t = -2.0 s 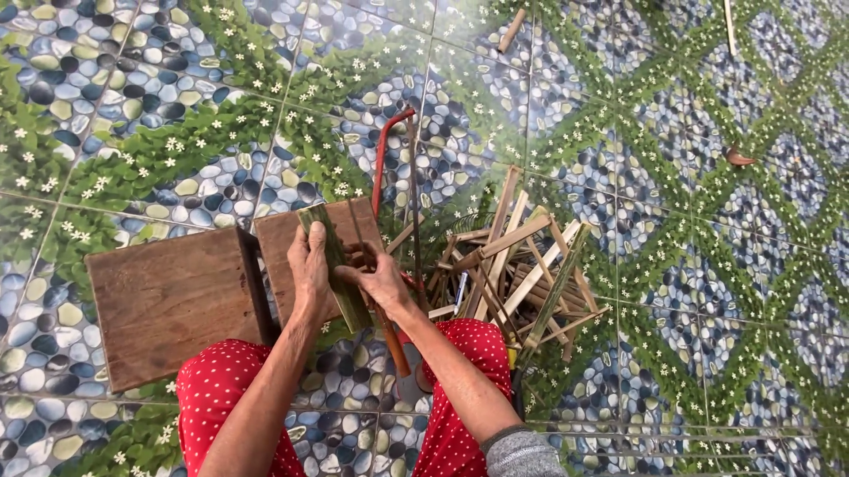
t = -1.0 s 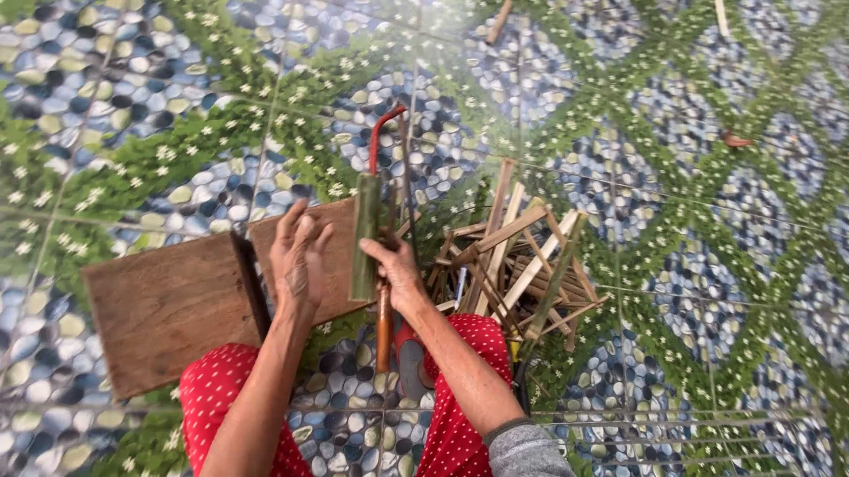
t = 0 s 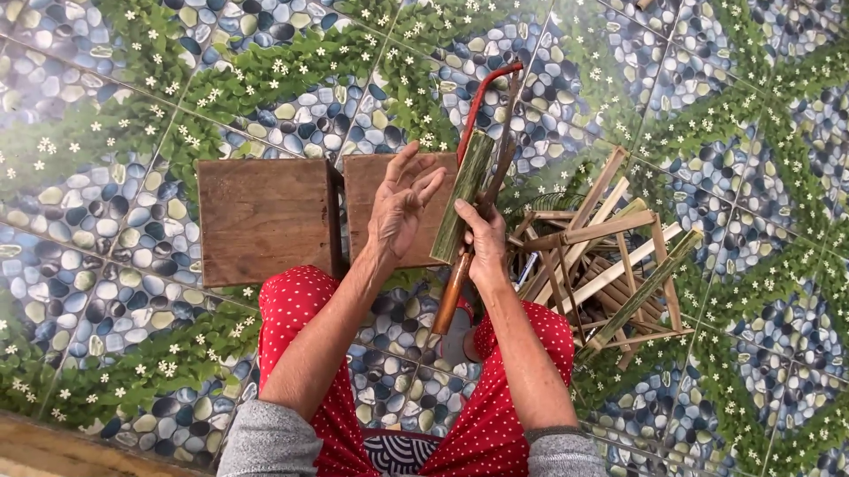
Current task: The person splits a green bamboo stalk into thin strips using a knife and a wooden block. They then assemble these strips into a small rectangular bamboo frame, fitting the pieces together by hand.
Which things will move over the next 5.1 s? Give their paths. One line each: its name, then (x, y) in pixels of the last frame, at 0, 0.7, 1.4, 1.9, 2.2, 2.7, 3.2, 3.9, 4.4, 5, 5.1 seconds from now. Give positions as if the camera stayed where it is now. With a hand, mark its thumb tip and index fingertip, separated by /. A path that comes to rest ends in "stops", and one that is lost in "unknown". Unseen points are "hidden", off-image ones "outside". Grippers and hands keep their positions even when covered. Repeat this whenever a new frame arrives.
left hand: (422, 207)/(415, 145) (421, 202)/(414, 148) (425, 202)/(414, 149) (430, 196)/(414, 155) (431, 196)/(416, 156) (432, 195)/(416, 157) (428, 195)/(416, 159) (430, 199)/(419, 162) (428, 200)/(417, 166) (431, 200)/(420, 165) (428, 194)/(413, 154)

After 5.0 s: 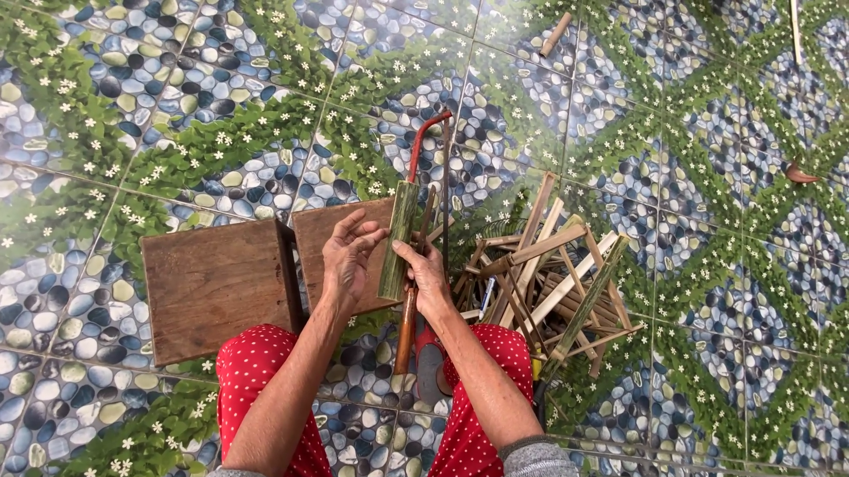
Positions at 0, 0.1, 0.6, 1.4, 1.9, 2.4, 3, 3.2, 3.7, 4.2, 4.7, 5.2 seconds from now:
short split bamboo piece: (398, 241) (401, 242) (379, 247) (357, 262) (364, 263) (360, 259) (364, 247) (364, 244) (364, 242) (364, 242) (366, 244) (347, 277)
knife with orange wooden handle: (415, 282) (417, 281) (403, 284) (406, 276) (412, 277) (411, 282) (397, 283) (396, 282) (398, 286) (400, 285) stops
left hand: (375, 242)/(360, 211) (369, 237)/(350, 202) (363, 226)/(352, 205) (369, 231)/(351, 202) (359, 225)/(362, 203) (369, 233)/(372, 222) (370, 242)/(373, 224) (371, 242)/(374, 226) (371, 243)/(375, 224) (374, 245)/(379, 229) (371, 247)/(374, 232) (370, 250)/(372, 233)
right hand: (393, 244)/(402, 240) (394, 242)/(405, 238) (372, 254)/(378, 239) (386, 245)/(383, 239) (393, 244)/(390, 239) (402, 242)/(401, 218) (372, 254)/(386, 210) (369, 250)/(384, 203) (370, 253)/(383, 207) (370, 249)/(380, 205) (379, 252)/(384, 219) (381, 249)/(385, 221)

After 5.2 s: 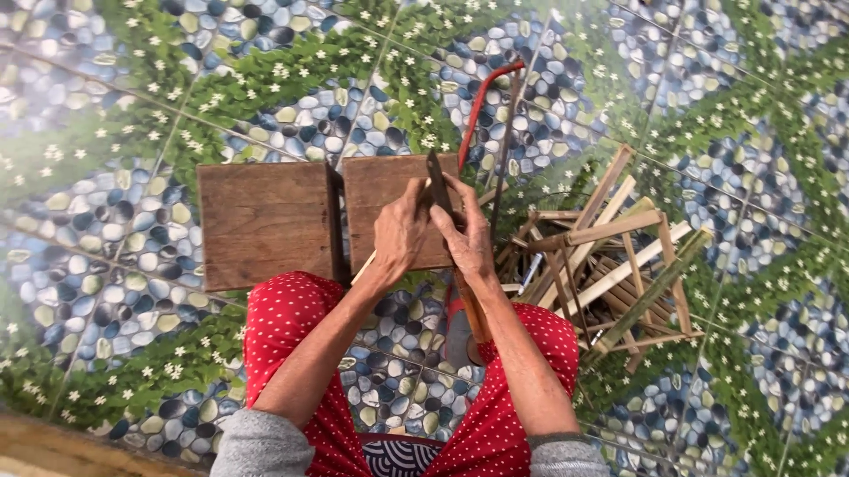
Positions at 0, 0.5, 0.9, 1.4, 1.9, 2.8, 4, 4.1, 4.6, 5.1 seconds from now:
short split bamboo piece: (395, 232) (394, 229) (426, 201) (414, 223) (402, 209) (368, 209) (387, 226) stops
knife with orange wooden handle: (456, 246) (461, 248) (466, 238) (455, 237) (439, 220) (504, 214) (529, 294) (533, 301) (533, 301) hidden
long green bamboo strip: (653, 291) (653, 291) (653, 291) (653, 291) (653, 291) (653, 291) (653, 291) (653, 291) (683, 271) (522, 283)
left hand: (423, 206)/(427, 188) (425, 205)/(428, 189) (431, 199)/(432, 190) (447, 192)/(437, 196) (431, 181)/(421, 198) (363, 157)/(365, 164) (386, 178)/(386, 180) stops
right hand: (435, 208)/(443, 177) (433, 205)/(446, 174) (453, 194)/(467, 165) (448, 194)/(462, 164) (425, 207)/(448, 173) (494, 192)/(503, 181) (523, 314)/(521, 306) (562, 309)/(560, 302) (621, 317)/(657, 300) (515, 325)/(522, 304)

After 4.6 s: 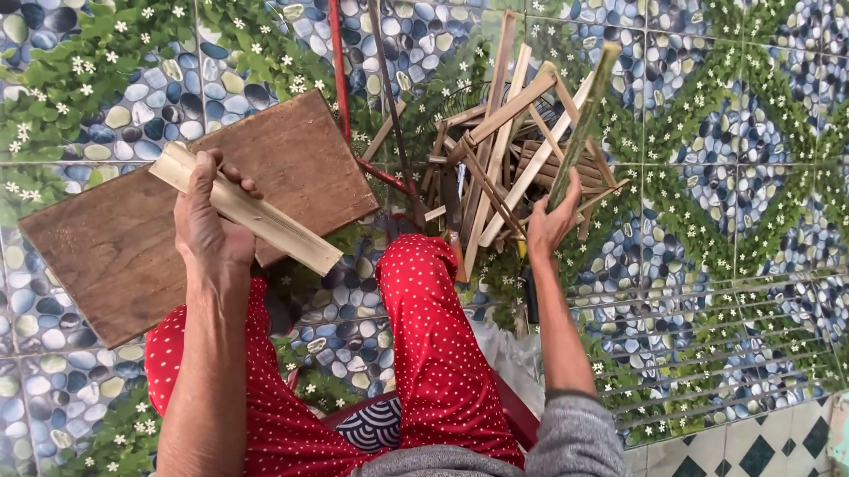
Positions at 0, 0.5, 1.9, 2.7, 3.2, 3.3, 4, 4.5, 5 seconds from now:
short split bamboo piece: (245, 209) (248, 210) (278, 206) (267, 197) (151, 220) (130, 229) (53, 269) (69, 269) (99, 264)
long green bamboo strip: (581, 129) (443, 202) stops
rectangular bamboo frame: (533, 148) (533, 148) (531, 155) (514, 162) (417, 74) (379, 78) (278, 137) (273, 151) (281, 145)
left hand: (205, 154)/(214, 155) (212, 155)/(219, 156) (253, 153)/(257, 155) (237, 143)/(240, 145) (93, 171)/(116, 173) (69, 183)/(93, 180) outside/(15, 218) (14, 229)/(38, 224) (32, 222)/(76, 221)
right hand: (543, 197)/(568, 168) (455, 243)/(455, 221) (590, 168)/(618, 149) (551, 153)/(559, 136) (440, 71)/(437, 57) (376, 81)/(370, 65) (257, 205)/(257, 180) (268, 212)/(262, 185) (273, 209)/(259, 179)

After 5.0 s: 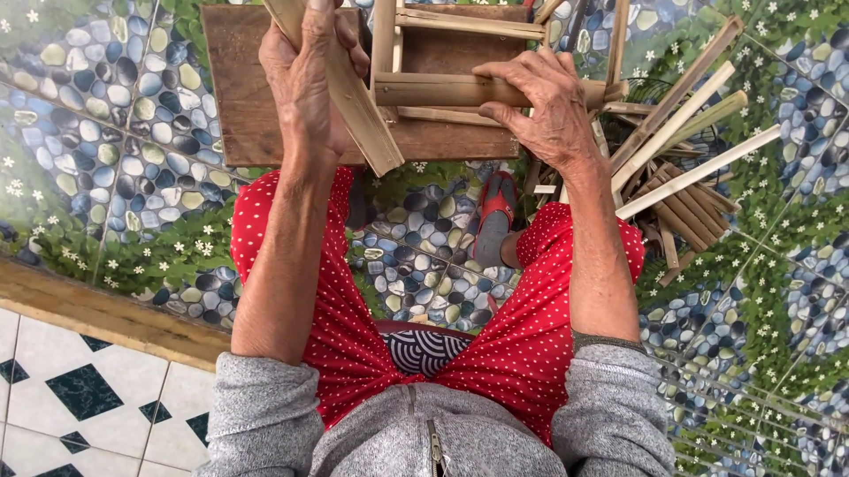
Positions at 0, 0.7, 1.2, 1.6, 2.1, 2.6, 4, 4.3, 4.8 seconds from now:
short split bamboo piece: (338, 77) (341, 86) (353, 90) (330, 83) (258, 47) (254, 95) (220, 67) (225, 46) (184, 73)
rectangular bamboo frame: (494, 46) (503, 19) (505, 21) (483, 12) (419, 15) (417, 24) (403, 33) (401, 37) (390, 34)
red chair with patterned cushion: (422, 351) (422, 351) (422, 351) (422, 351) (422, 351) (422, 351) (416, 355) (405, 359) (396, 357)
left hand: (320, 2)/(337, 24) (373, 31)/(361, 24) (403, 67)/(367, 28) (372, 87)/(347, 62) (299, 56)/(280, 39) (304, 65)/(262, 25) outside (247, 14)/(213, 1) (203, 37)/(155, 26)
right hand: (477, 106)/(481, 70) (478, 110)/(478, 79) (616, 43)/(640, 22) (593, 44)/(605, 14) (536, 44)/(542, 29) (583, 54)/(586, 45) (371, 314)/(381, 324) (356, 326)/(360, 343) (358, 329)/(343, 335)

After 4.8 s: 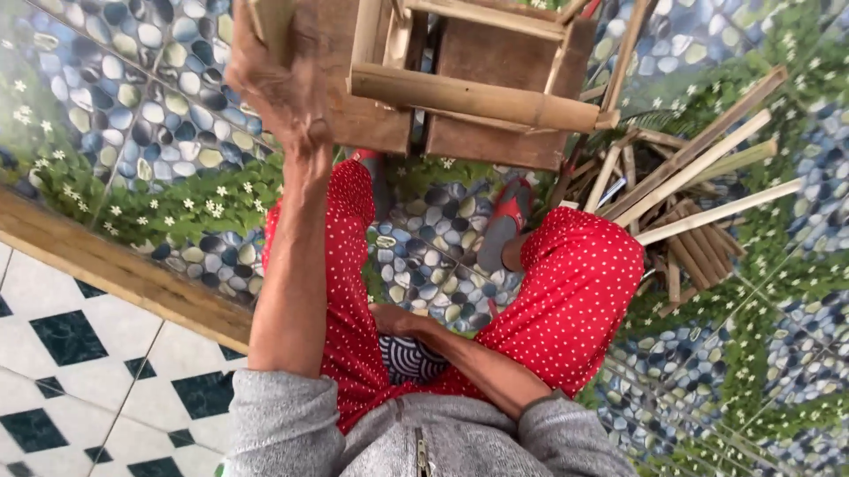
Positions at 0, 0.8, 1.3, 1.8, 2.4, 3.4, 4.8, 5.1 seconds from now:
short split bamboo piece: (276, 40) (317, 68) (340, 76) (330, 88) (329, 94) (303, 65) (417, 136) (418, 130)
rectangular bamboo frame: (488, 40) (501, 36) (519, 29) (508, 44) (496, 55) stops
left hand: (305, 8)/outside (374, 29)/(347, 11) (399, 43)/(374, 18) (380, 48)/(353, 16) (377, 59)/(351, 26) (294, 41)/outside (357, 107)/(345, 69) (392, 110)/(384, 55)
right hand: (372, 324)/(352, 326) (571, 134)/(572, 140) (573, 76)/(572, 109) (642, 79)/(617, 73) (630, 72)/(615, 53) (537, 151)/(523, 139) (404, 136)/(410, 129) (406, 132)/(429, 149)

